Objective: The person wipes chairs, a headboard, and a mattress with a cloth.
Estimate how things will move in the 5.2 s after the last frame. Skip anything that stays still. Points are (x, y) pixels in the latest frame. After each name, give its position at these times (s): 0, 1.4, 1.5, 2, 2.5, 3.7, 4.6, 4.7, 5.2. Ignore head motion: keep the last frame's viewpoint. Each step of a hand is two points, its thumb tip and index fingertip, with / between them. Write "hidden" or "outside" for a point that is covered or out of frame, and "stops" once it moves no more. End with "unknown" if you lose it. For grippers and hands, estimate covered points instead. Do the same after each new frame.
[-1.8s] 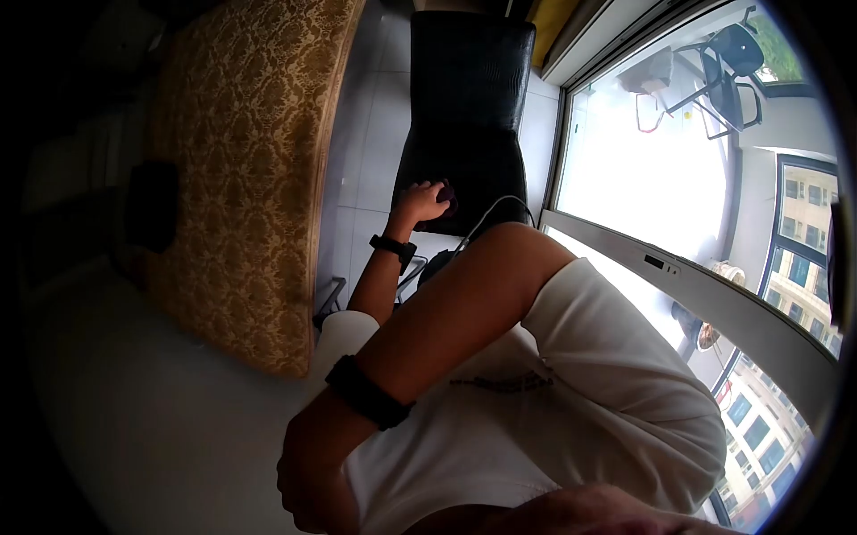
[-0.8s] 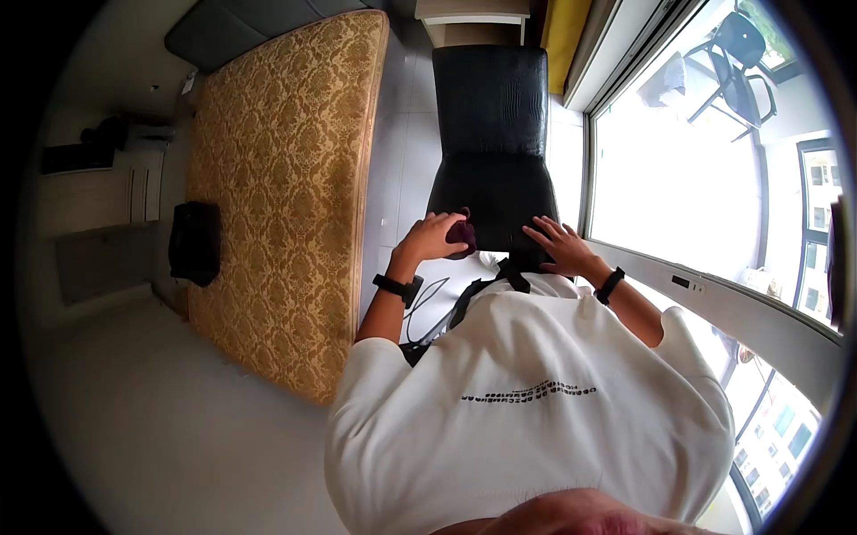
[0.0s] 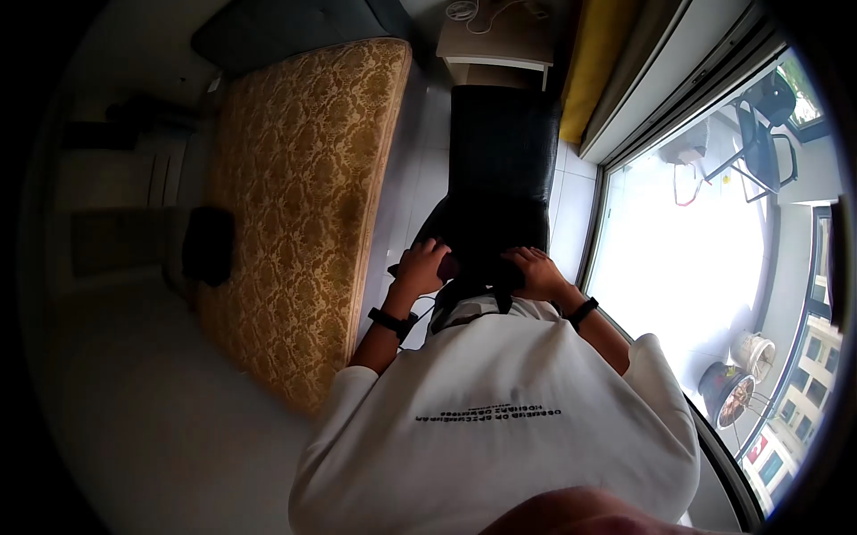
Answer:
purple cloth: (446, 266) (509, 205) (491, 218) (474, 206) (420, 185) (410, 180) (413, 172) (413, 175) (424, 173)
black leather chair: (497, 198) (490, 165) (491, 164) (494, 156) stops
left hand: (438, 274)/(446, 249) (493, 212)/(510, 185) (476, 223)/(494, 193) (464, 219)/(467, 187) (414, 198)/(412, 170) (405, 165)/(406, 167) (410, 160)/(418, 157) (401, 161)/(414, 157) (432, 179)/(428, 166)
right hand: (511, 292)/(504, 254) (514, 216)/(517, 191) (509, 214)/(515, 196) (508, 210)/(510, 195) (504, 204)/(506, 191) (508, 207)/(507, 193) (508, 206)/(503, 190) stops

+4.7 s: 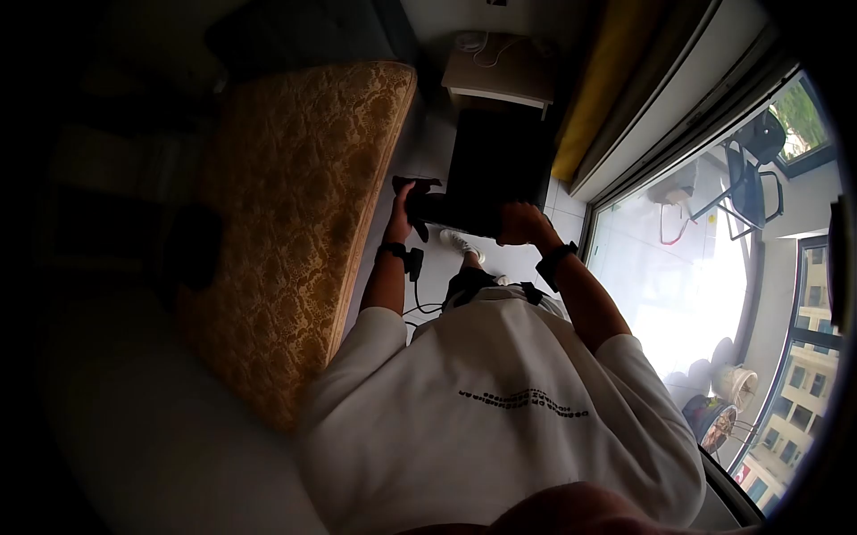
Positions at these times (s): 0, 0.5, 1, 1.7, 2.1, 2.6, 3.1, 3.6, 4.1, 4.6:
purple cloth: (416, 201) (430, 199) (488, 199) (453, 216) (532, 224) (460, 221) (513, 265) (500, 315) (528, 310) (473, 276)
black leather chair: (494, 187) (495, 185) (493, 183) (496, 188) (493, 193) (481, 198) (475, 225) (479, 242) (484, 247) (487, 241)
left hand: (407, 185)/(419, 184) (439, 205)/(434, 193) (485, 184)/(490, 175) (418, 168)/(423, 175) (446, 178)/(431, 193) (450, 206)/(439, 200) (447, 272)/(440, 248) (443, 304)/(443, 289) (431, 301)/(423, 286) (419, 284)/(415, 285)
right hand: (508, 240)/(501, 219) (506, 239)/(500, 218) (491, 236)/(499, 193) (458, 229)/(462, 203) (529, 230)/(534, 196) (451, 238)/(456, 212) (501, 260)/(506, 247) (500, 310)/(490, 295) (511, 302)/(509, 294) (455, 286)/(452, 276)

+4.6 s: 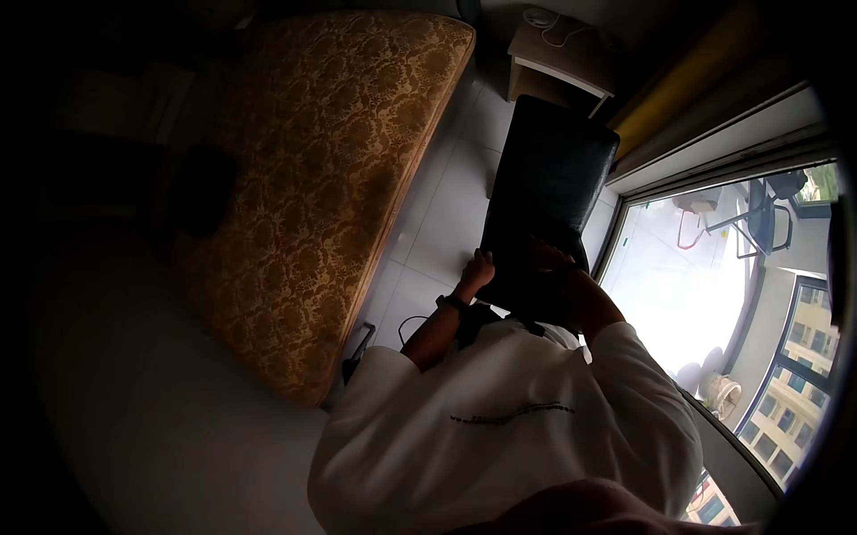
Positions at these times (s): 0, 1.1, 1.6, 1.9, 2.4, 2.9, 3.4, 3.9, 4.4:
purple cloth: (540, 251) (602, 278) (558, 232) (599, 222) (574, 187) (551, 174) (455, 106) (454, 35) outside
black leather chair: (538, 217) (542, 210) (544, 197) (552, 188) (552, 172) (560, 180) stops
left hand: (490, 253)/(480, 253) (510, 233)/(483, 233) (518, 202)/(497, 206) (531, 190)/(522, 186) (541, 171)/(554, 157) (535, 179)/(542, 178) (447, 121)/(469, 109) (450, 25)/(466, 21) outside
right hand: (521, 258)/(516, 248) (600, 279)/(599, 275) (559, 241)/(557, 221) (596, 223)/(599, 210) (564, 181)/(562, 176) (548, 170)/(554, 166) (461, 92)/(463, 83) (474, 36)/(488, 28) outside

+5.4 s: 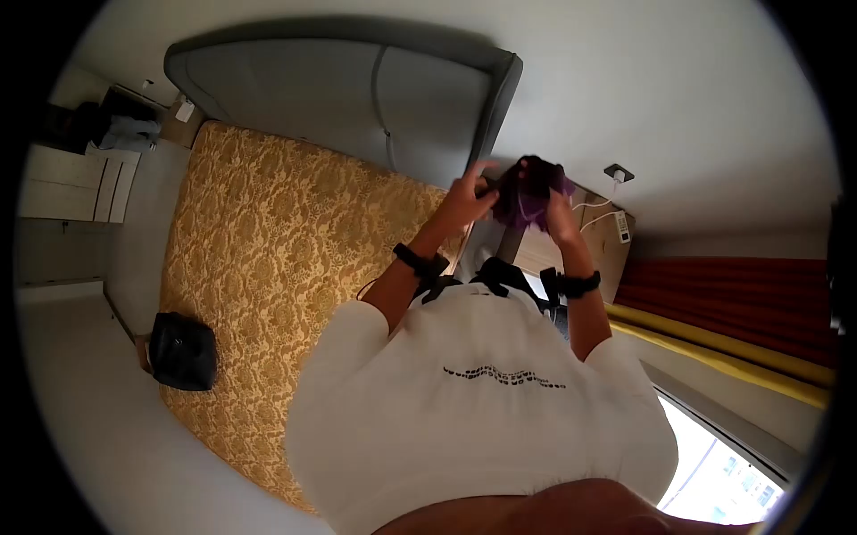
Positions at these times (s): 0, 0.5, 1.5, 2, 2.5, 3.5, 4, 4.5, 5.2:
purple cloth: (529, 191) (504, 92) (511, 77) (500, 107) (488, 97) (354, 50) (275, 45) (264, 58) (394, 67)
left hand: (494, 196)/(490, 165) (472, 67)/(465, 65) (503, 94)/(489, 87) (475, 112)/(465, 104) (481, 115)/(469, 92) (348, 59)/(350, 41) (271, 53)/(270, 38) (263, 59)/(258, 53) (406, 78)/(391, 63)
right hand: (546, 179)/(528, 170) (517, 96)/(515, 81) (514, 89)/(511, 77) (513, 113)/(513, 98) (524, 105)/(514, 102) (469, 45)/(483, 39) (470, 44)/(484, 45) stops

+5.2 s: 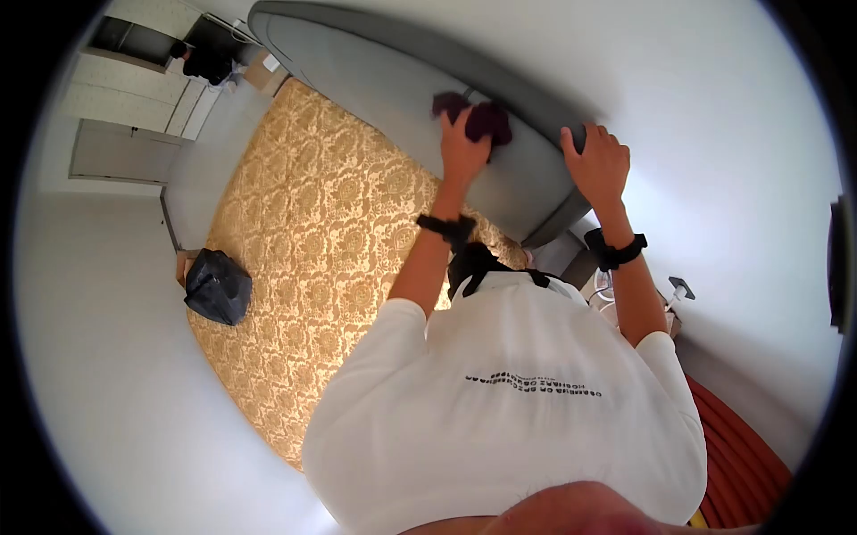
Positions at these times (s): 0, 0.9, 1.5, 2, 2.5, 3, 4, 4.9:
purple cloth: (477, 119) (549, 156) (497, 84) (553, 153) (482, 129) (476, 123) (366, 107) (367, 43)
left hand: (487, 137)/(475, 112) (551, 183)/(546, 148) (519, 99)/(495, 71) (538, 182)/(540, 156) (499, 151)/(471, 115) (484, 137)/(453, 107) (351, 89)/(370, 88) (386, 46)/(367, 23)
right hand: (568, 130)/(587, 130) (587, 130)/(590, 126) (581, 128)/(594, 121) (593, 125)/(590, 125) (596, 122)/(591, 124) (598, 121)/(591, 124) (595, 129)/(593, 121) (587, 136)/(592, 129)

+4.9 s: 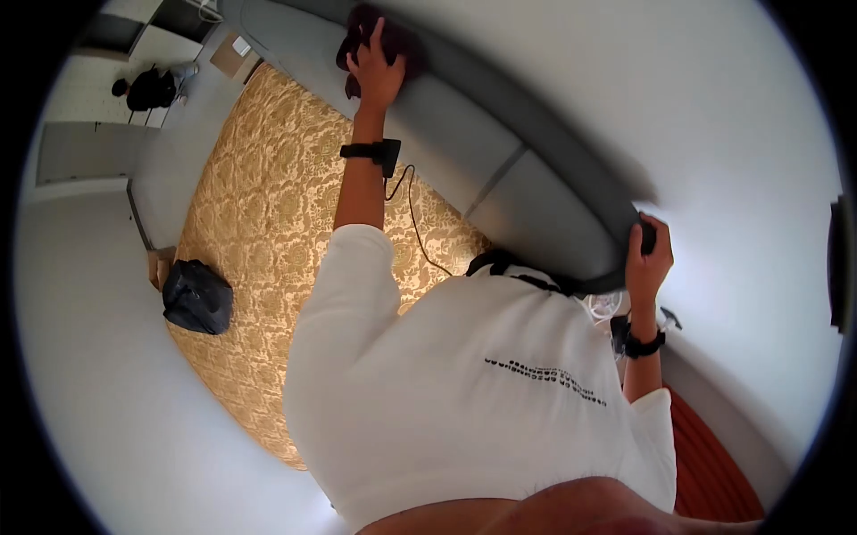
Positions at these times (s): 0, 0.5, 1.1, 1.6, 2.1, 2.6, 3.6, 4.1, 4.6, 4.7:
purple cloth: (378, 49) (465, 139) (484, 183) (589, 248) (548, 203) (541, 188) (524, 214) (512, 222) (573, 286) (556, 289)
left hand: (402, 56)/(379, 22) (485, 171)/(465, 122) (501, 183)/(469, 153) (586, 278)/(598, 228) (542, 196)/(541, 164) (526, 190)/(523, 163) (529, 219)/(513, 202) (507, 225)/(499, 203) (569, 294)/(570, 269) (548, 282)/(549, 259)
right hand: (640, 227)/(645, 218) (640, 229)/(645, 221) (648, 228)/(648, 222) (650, 227)/(648, 224) (657, 224)/(655, 223) (654, 231)/(652, 232) (651, 228)/(651, 227) (647, 235)/(648, 234) stops

